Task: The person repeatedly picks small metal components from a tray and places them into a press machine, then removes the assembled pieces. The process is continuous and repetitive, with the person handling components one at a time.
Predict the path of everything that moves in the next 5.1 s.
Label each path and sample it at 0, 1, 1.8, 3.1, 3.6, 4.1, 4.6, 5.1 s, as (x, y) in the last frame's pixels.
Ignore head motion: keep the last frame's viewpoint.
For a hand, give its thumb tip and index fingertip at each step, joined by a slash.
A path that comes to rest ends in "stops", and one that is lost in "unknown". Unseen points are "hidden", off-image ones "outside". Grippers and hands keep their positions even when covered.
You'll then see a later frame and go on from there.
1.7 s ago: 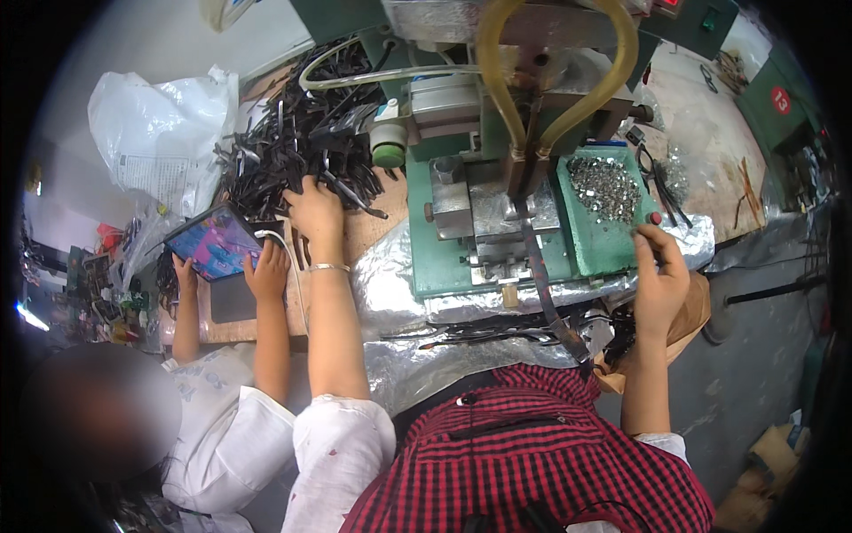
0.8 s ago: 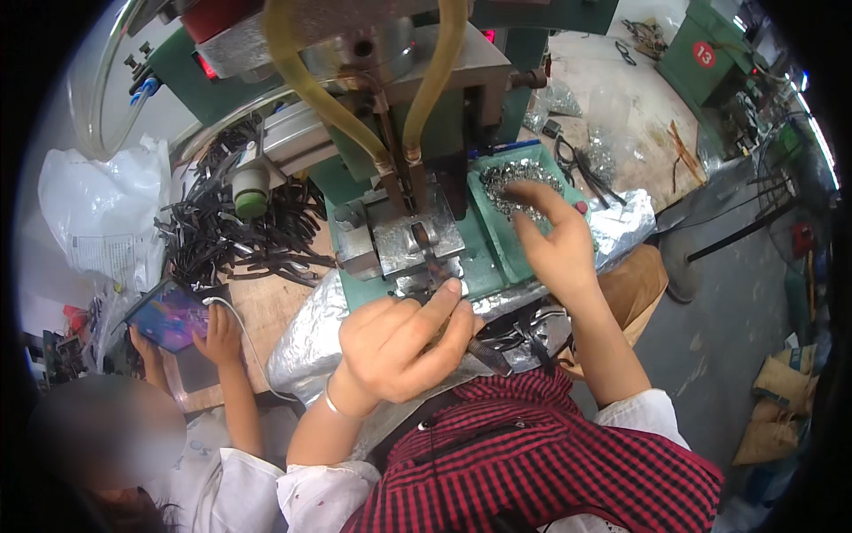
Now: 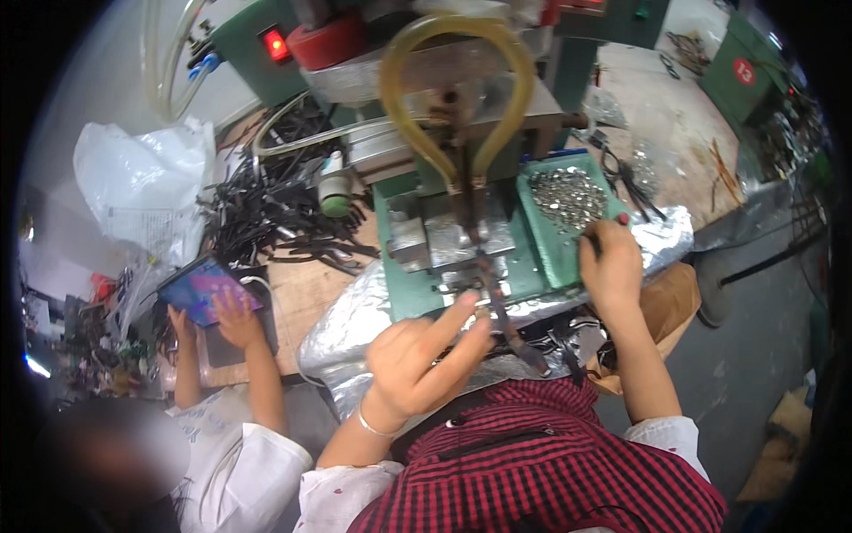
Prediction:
black plastic strip: hidden hidden hidden hidden (307, 246) (404, 265) (454, 245) (469, 243)
left hand: (460, 328)/(463, 312) (293, 240)/(297, 233) (493, 329)/(484, 319) (308, 262)/(305, 249) (318, 238)/(321, 240) (436, 333)/(418, 324) (509, 312)/(500, 307) (310, 330)/(298, 327)
right hand: (583, 239)/(589, 234) (572, 244)/(570, 230) (485, 253)/(499, 168) (618, 244)/(618, 237) (486, 211)/(491, 184) (467, 248)/(483, 175) (583, 228)/(587, 209) (576, 231)/(579, 224)

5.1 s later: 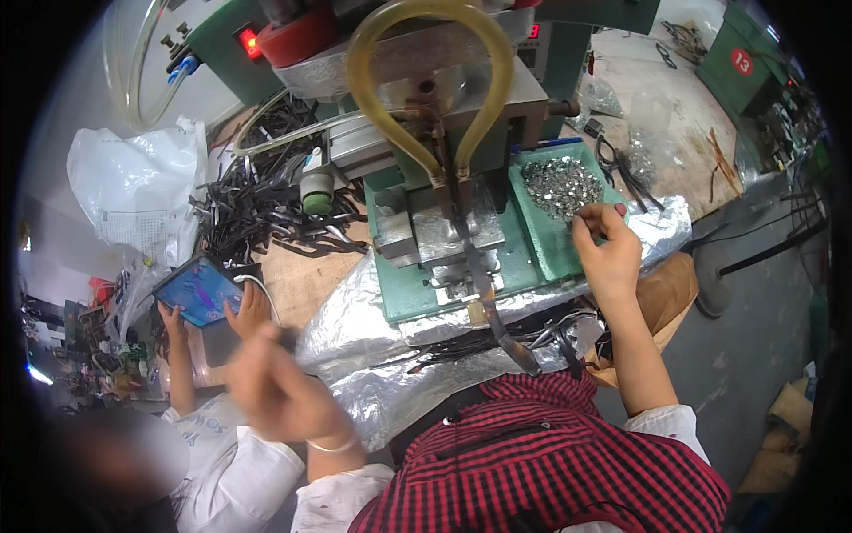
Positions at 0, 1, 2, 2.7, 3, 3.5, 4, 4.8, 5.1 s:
black plastic strip: hidden (305, 244) (442, 241) (466, 229) hidden hidden hidden hidden hidden
black plastic strip: hidden hidden hidden hidden hidden (300, 234) (385, 253) (461, 248) hidden
left hand: (302, 329)/(289, 326) (319, 241)/(322, 241) (506, 306)/(495, 304) (314, 256)/(304, 247) (320, 255)/(312, 252) (309, 226)/(312, 229) (385, 305)/(366, 301) (503, 308)/(491, 310) (405, 312)/(390, 292)
right hand: (573, 223)/(577, 216) (477, 204)/(482, 177) (591, 208)/(589, 193) (568, 213)/(574, 205) (610, 231)/(610, 222) (484, 204)/(490, 175) (458, 248)/(480, 173) (568, 238)/(572, 232) (573, 239)/(577, 235)

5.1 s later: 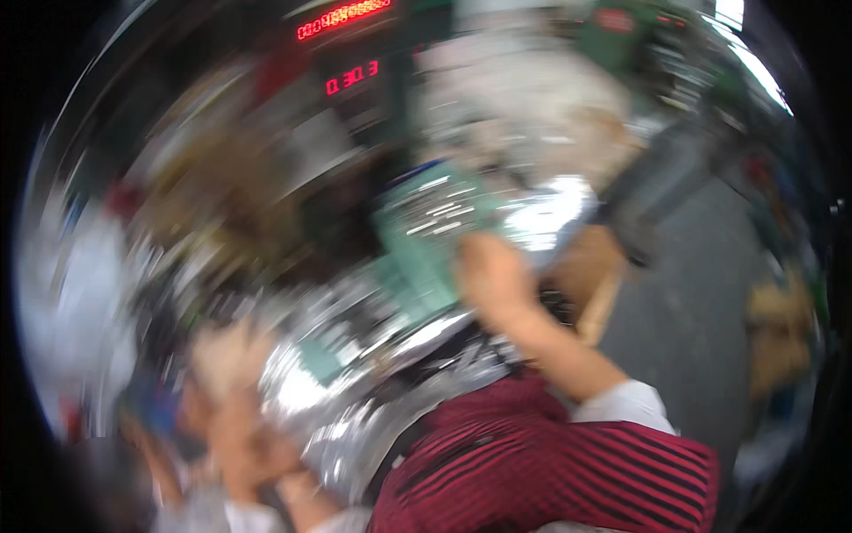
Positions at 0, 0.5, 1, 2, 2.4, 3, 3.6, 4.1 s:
metal press lever handle: (386, 387) (377, 376) (369, 367) (386, 392) hidden hidden hidden hidden
left hand: (311, 393)/(287, 382) (264, 296)/(240, 274) (221, 342)/(213, 335) (366, 357)/(359, 359) (311, 364)/(303, 348) (267, 360)/(254, 344) (238, 376)/(239, 356) (214, 390)/(226, 369)
right hand: (447, 259)/(450, 254) (427, 256)/(428, 249) (345, 276)/(340, 250) (452, 225)/(440, 208) (421, 265)/(424, 259) (403, 254)/(401, 242) (318, 274)/(314, 240) (281, 304)/(277, 249)

